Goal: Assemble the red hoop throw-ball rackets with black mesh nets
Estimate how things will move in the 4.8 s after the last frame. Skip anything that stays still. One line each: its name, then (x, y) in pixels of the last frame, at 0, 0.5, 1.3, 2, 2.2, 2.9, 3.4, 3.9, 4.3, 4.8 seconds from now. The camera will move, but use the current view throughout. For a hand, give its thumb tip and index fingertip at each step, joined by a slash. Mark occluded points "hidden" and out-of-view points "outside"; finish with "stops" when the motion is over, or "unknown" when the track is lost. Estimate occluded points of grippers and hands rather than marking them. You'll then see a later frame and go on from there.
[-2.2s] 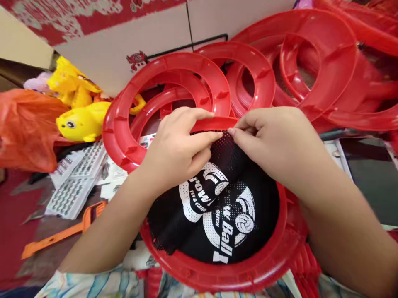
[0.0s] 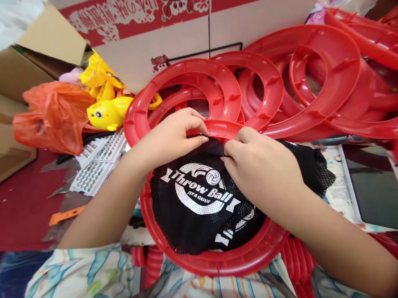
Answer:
red plastic hoop: (216, 197) (218, 198) (212, 198) (212, 197) (212, 199) (212, 197) (207, 194) (207, 197) (209, 199) (209, 195)
left hand: (207, 137)/(207, 138) (203, 132)/(201, 136) (203, 128)/(199, 134) (206, 131)/(213, 130) (209, 136)/(220, 136) (209, 138)/(218, 138) (197, 137)/(206, 119) (189, 139)/(195, 122) (206, 138)/(207, 139) (206, 130)/(204, 135)
right hand: (230, 153)/(234, 161) (221, 146)/(213, 148) (222, 141)/(215, 137) (234, 131)/(223, 126) (237, 131)/(223, 130) (234, 137)/(232, 144) (238, 163)/(237, 169) (220, 157)/(235, 161) (225, 154)/(231, 160) (229, 143)/(219, 140)

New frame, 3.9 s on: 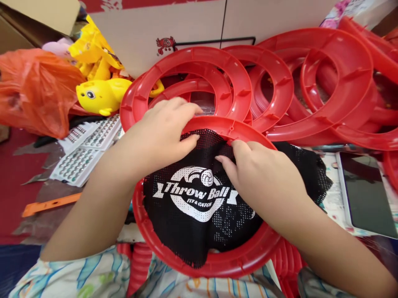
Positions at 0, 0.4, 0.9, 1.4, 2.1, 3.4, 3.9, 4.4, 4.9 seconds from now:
red plastic hoop: (210, 196) (213, 198) (213, 194) (212, 194) (216, 194) (216, 195) (213, 195) (218, 197) (221, 200)
black Throw Ball mesh net: (198, 195) (201, 196) (204, 194) (205, 193) (204, 193) (203, 194) (197, 192) (204, 194) (209, 200)
left hand: (196, 133)/(203, 116) (214, 134)/(215, 135) (215, 125)/(212, 130) (216, 123)/(211, 130) (214, 121)/(214, 130) (218, 139)/(228, 133) (200, 129)/(206, 108) (215, 134)/(221, 127) (223, 131)/(222, 134)
right hand: (226, 156)/(240, 160) (233, 152)/(238, 160) (241, 142)/(227, 137) (236, 138)/(229, 133) (247, 134)/(235, 132) (252, 133)/(241, 126) (244, 164)/(245, 176) (243, 152)/(243, 151) (252, 144)/(235, 151)

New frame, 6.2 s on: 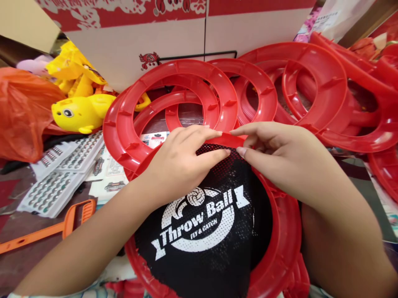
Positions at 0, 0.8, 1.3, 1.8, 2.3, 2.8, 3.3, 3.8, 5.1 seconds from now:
red plastic hoop: (211, 222) (211, 219) (203, 217) (213, 221) (216, 220) (212, 217) (210, 218) (215, 216) (215, 217)
black Throw Ball mesh net: (199, 219) (197, 219) (193, 218) (204, 224) (207, 221) (207, 217) (202, 220) (207, 217) (209, 218)
left hand: (214, 154)/(226, 151) (205, 150)/(217, 143) (188, 145)/(193, 127) (202, 153)/(207, 143) (206, 143)/(204, 150) (205, 138)/(203, 146) (194, 138)/(198, 138) (215, 140)/(210, 145) (213, 142)/(208, 149)
right hand: (242, 147)/(228, 139) (241, 140)/(225, 132) (239, 185)/(241, 195) (235, 172)/(232, 173) (231, 159)/(218, 162) (232, 153)/(219, 154) (238, 160)/(234, 160) (240, 147)/(238, 153) (242, 143)/(241, 153)

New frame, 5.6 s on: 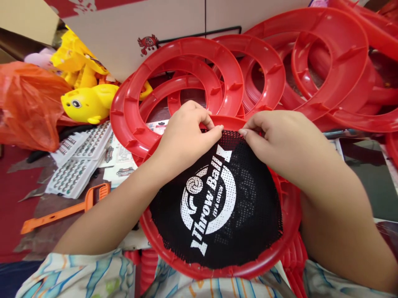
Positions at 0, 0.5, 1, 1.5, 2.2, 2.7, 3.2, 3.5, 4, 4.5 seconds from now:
black Throw Ball mesh net: (215, 199) (216, 199) (210, 199) (216, 198) (220, 200) (218, 198) (222, 197) stops
left hand: (217, 126)/(213, 133) (212, 127)/(210, 133) (204, 136)/(203, 120) (191, 130)/(193, 121) (208, 128)/(203, 129) (208, 121)/(201, 126) (209, 121)/(201, 127) (210, 120)/(202, 127) stops
right hand: (249, 129)/(247, 139) (246, 129)/(243, 138) (248, 158)/(266, 170) (247, 142)/(248, 151) (246, 131)/(245, 142) (246, 125)/(247, 135) (259, 127)/(267, 140) (257, 127)/(266, 138) (259, 127)/(267, 139) (249, 129)/(243, 135)

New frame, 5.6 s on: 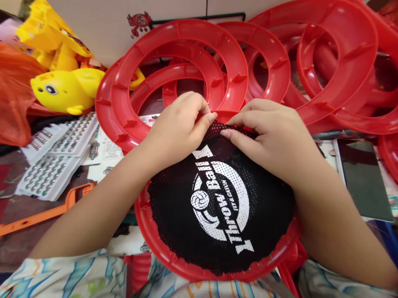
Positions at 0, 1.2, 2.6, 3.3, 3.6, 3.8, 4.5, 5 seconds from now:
red plastic hoop: (218, 197) (220, 196) (226, 200) (229, 202) (229, 202) (229, 201) (229, 199) (230, 198)
left hand: (212, 112)/(204, 119) (213, 119)/(210, 126) (223, 123)/(224, 117) (243, 126)/(232, 133) (239, 126)/(228, 132) (237, 125)/(227, 131) (235, 123)/(227, 130) (234, 122)/(229, 129)
right hand: (229, 126)/(229, 131) (223, 120)/(231, 134) (264, 140)/(262, 145) (256, 128)/(258, 138) (260, 130)/(258, 138) (268, 142)/(274, 148) (274, 139)/(279, 147) (268, 135)/(273, 144)

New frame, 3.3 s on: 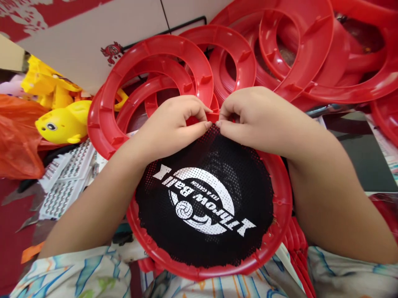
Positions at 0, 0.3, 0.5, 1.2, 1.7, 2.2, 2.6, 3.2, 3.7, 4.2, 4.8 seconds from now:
left hand: (211, 122)/(203, 131) (207, 123)/(200, 131) (206, 123)/(199, 130) (205, 121)/(198, 129) (204, 120)/(200, 128) (204, 123)/(202, 128) (206, 121)/(202, 129) (204, 121)/(199, 127) (205, 120)/(200, 127) (206, 119)/(200, 127) (205, 119)/(200, 108)
right hand: (226, 121)/(230, 131) (228, 122)/(228, 130) (239, 132)/(245, 137) (246, 128)/(249, 135) (238, 125)/(244, 133) (236, 126)/(235, 134) (235, 137)/(236, 140) (244, 127)/(245, 135) (235, 126)/(238, 134) (237, 127)/(240, 133) (237, 124)/(236, 131)

